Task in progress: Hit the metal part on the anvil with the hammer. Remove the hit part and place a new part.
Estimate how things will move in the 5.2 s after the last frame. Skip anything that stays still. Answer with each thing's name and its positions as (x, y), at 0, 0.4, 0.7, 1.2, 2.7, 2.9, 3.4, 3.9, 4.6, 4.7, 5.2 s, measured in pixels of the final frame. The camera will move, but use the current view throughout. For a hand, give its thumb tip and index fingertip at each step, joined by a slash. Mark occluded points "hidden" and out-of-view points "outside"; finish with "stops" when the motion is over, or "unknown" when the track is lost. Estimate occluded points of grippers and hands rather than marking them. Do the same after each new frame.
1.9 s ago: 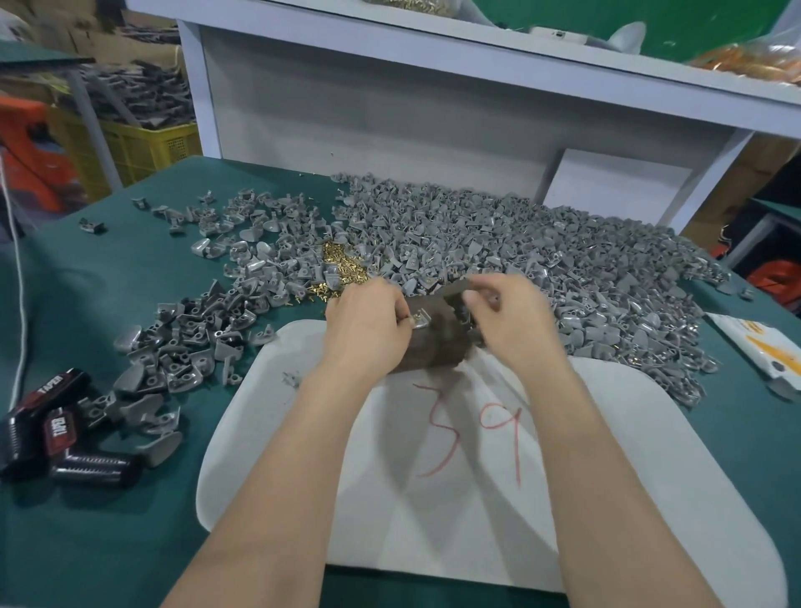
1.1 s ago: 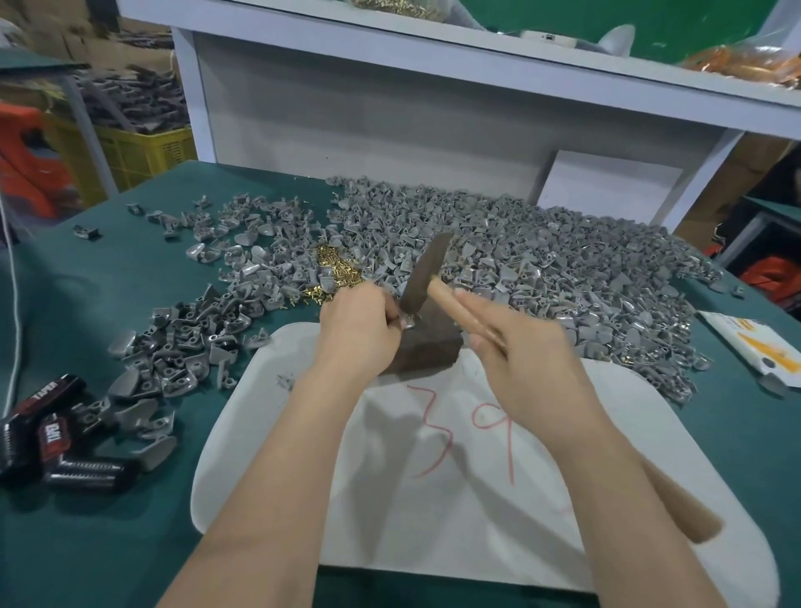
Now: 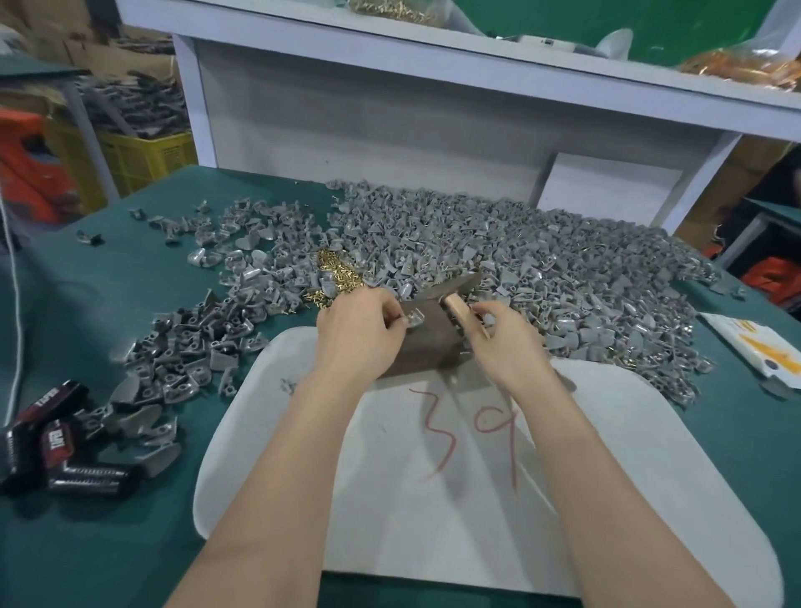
small grey metal part: hidden hidden hidden (331, 247) (250, 224) (326, 235) (421, 326) (421, 326) (411, 324) stops
left hand: (404, 312)/(405, 316) (396, 280)/(396, 266) (326, 225)/(326, 195) (324, 243)/(324, 222) (244, 235)/(234, 232) (320, 240)/(315, 235) (414, 316)/(412, 301) (416, 300)/(422, 298) (407, 322)/(409, 324) stops
right hand: (466, 318)/(468, 306) (455, 260)/(453, 243) unknown

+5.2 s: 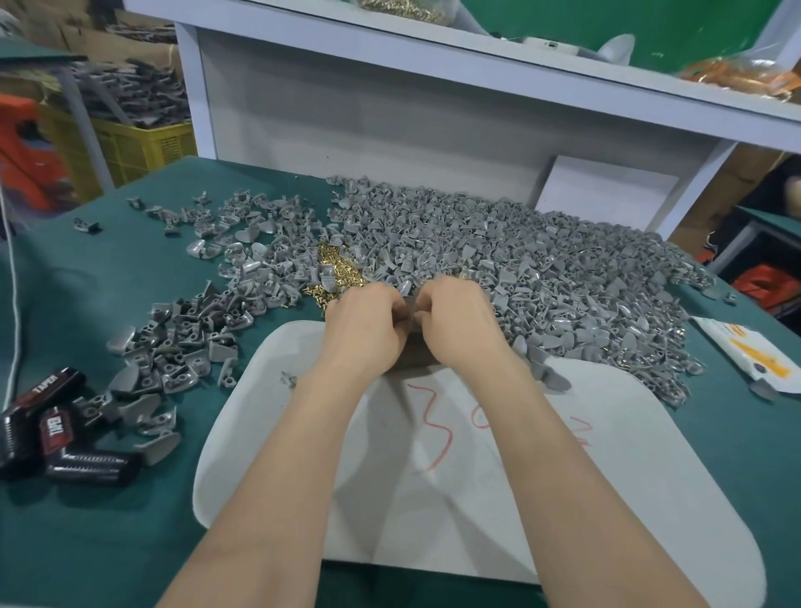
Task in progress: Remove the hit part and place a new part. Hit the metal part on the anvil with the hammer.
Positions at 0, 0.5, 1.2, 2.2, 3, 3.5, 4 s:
wooden-handled hammer: (460, 296) (460, 296) (460, 296) (460, 296) (475, 318) (463, 278) (462, 269)
left hand: (407, 315)/(408, 319) (411, 318)/(408, 318) (410, 319)/(407, 319) (405, 319)/(406, 321) (393, 311)/(394, 315) stops
right hand: (423, 311)/(417, 310) (419, 313)/(417, 314) (421, 314)/(417, 317) (419, 307)/(414, 307) (466, 340)/(470, 334) (471, 318)/(443, 256) (477, 307)/(456, 253)

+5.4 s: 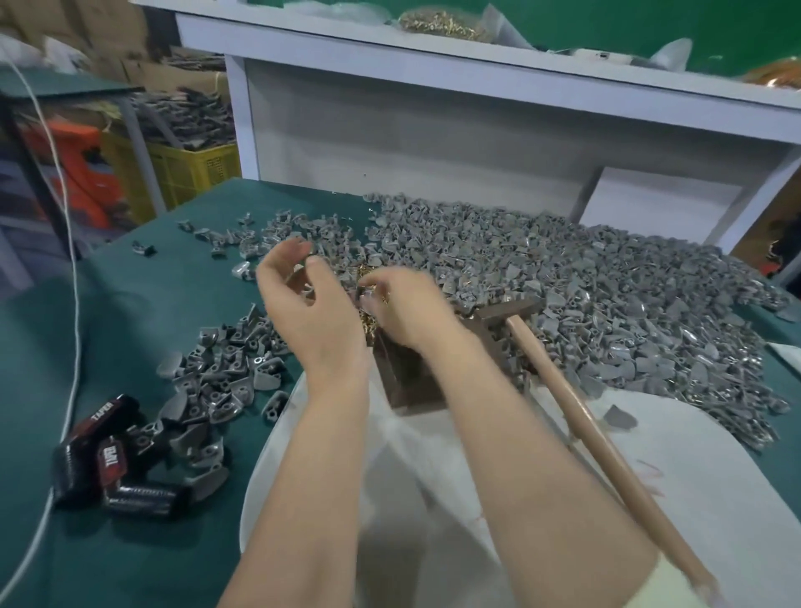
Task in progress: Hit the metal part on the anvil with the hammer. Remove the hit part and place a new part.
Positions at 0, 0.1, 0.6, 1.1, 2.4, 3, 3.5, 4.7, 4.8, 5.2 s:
small grey metal part: hidden hidden (407, 272) (315, 251) (342, 256) (467, 350) stops
left hand: (310, 260)/(299, 240) (296, 266)/(284, 247) (402, 280)/(402, 261) (319, 256)/(312, 258) (339, 266)/(336, 261) (456, 335)/(459, 322) (461, 324)/(465, 320) (449, 341)/(450, 341) stops
right hand: (365, 293)/(357, 279) (333, 312)/(327, 312) (414, 268)/(408, 267) (371, 308)/(377, 304) (336, 304)/(340, 315) (481, 328)/(475, 314) (476, 324)/(473, 325) (471, 334)/(462, 331) (471, 334)/(464, 334) (473, 338)/(467, 342)

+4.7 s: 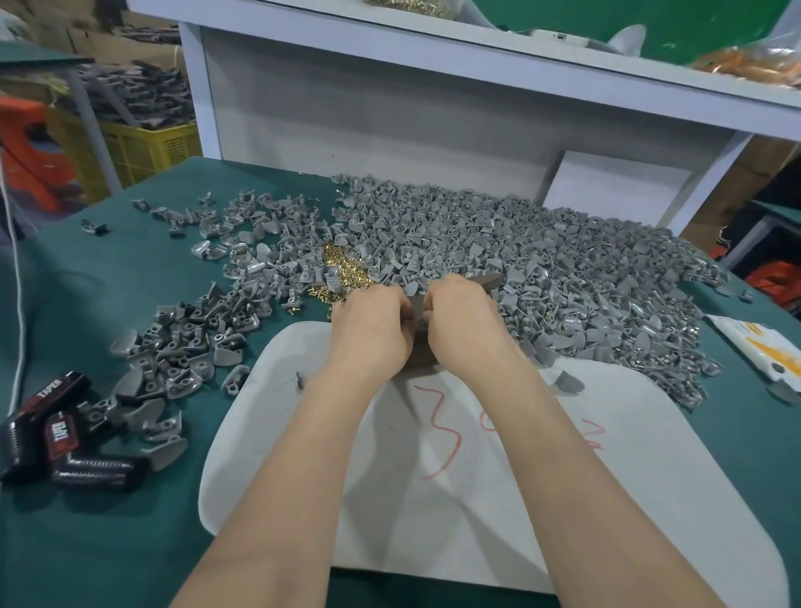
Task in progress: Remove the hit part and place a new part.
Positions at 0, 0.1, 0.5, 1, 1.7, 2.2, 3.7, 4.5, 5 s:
right hand: (431, 307)/(423, 305) (430, 308)/(424, 307) (432, 310)/(427, 314) (430, 312)/(420, 314) (423, 309)/(420, 313) (425, 308)/(421, 311) (421, 309)/(417, 312) (425, 308)/(419, 314) (482, 291)/(486, 287)

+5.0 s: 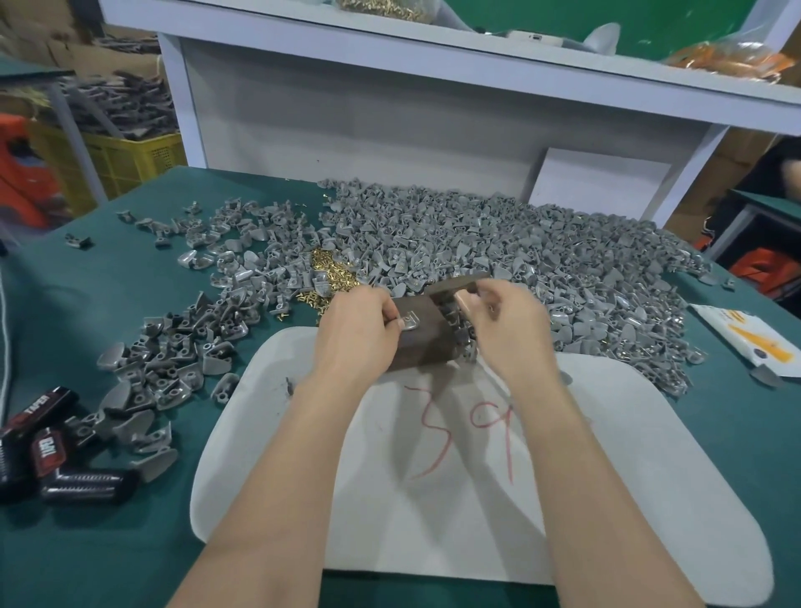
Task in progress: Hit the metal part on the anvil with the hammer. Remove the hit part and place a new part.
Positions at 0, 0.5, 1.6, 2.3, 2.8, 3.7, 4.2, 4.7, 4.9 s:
wooden-handled hammer: (458, 288) (483, 284) (467, 284) (437, 300) stops
small grey metal part: hidden hidden hidden hidden (242, 254) (375, 246) (247, 254) (275, 244) (288, 242)
left hand: (400, 316)/(398, 320) (398, 314)/(395, 318) (395, 314)/(394, 321) (329, 246)/(330, 229) (257, 278)/(248, 258) (371, 251)/(373, 232) (234, 260)/(246, 249) (269, 244)/(269, 246) (281, 243)/(279, 244)
right hand: (467, 290)/(472, 286) (489, 303)/(486, 263) (473, 304)/(466, 264) (475, 247)/(501, 216) (328, 288)/(324, 299) (381, 255)/(366, 252) (315, 300)/(314, 294) (297, 287)/(302, 299) (291, 284)/(297, 299)

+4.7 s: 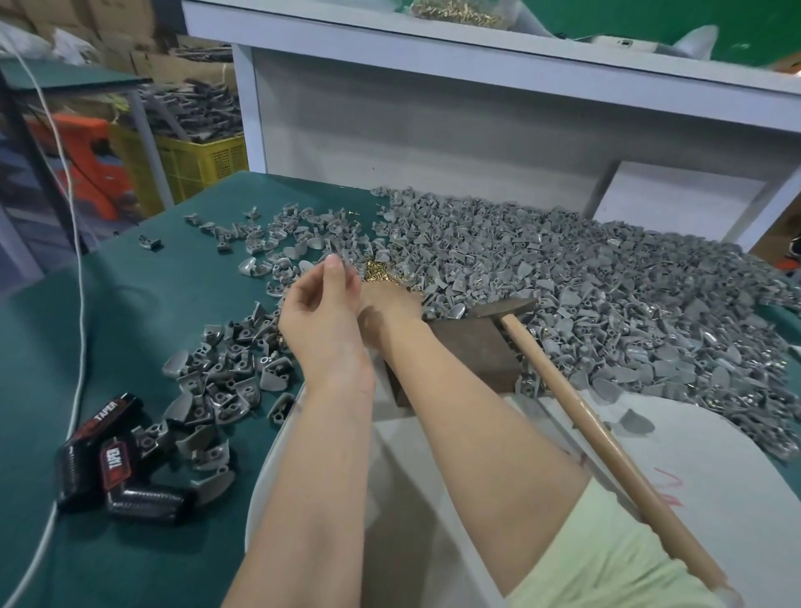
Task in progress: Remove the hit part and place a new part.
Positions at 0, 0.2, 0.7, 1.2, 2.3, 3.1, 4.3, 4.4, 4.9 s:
small grey metal part: (342, 261) (355, 260) (395, 260) (368, 256) (475, 343) (477, 352) (466, 349) (466, 349) (473, 348)
left hand: (335, 260)/(336, 263) (348, 261)/(346, 261) (383, 260)/(386, 255) (356, 258)/(358, 256) (471, 332)/(472, 325) (479, 312)/(485, 315) (459, 342)/(458, 342) stops
right hand: (353, 302)/(357, 313) (349, 299)/(353, 314) (379, 273)/(379, 268) (369, 291)/(368, 302) (484, 326)/(476, 325) (520, 317)/(520, 293) (480, 334)/(469, 333) (482, 331)/(469, 329) (521, 328)/(530, 341)

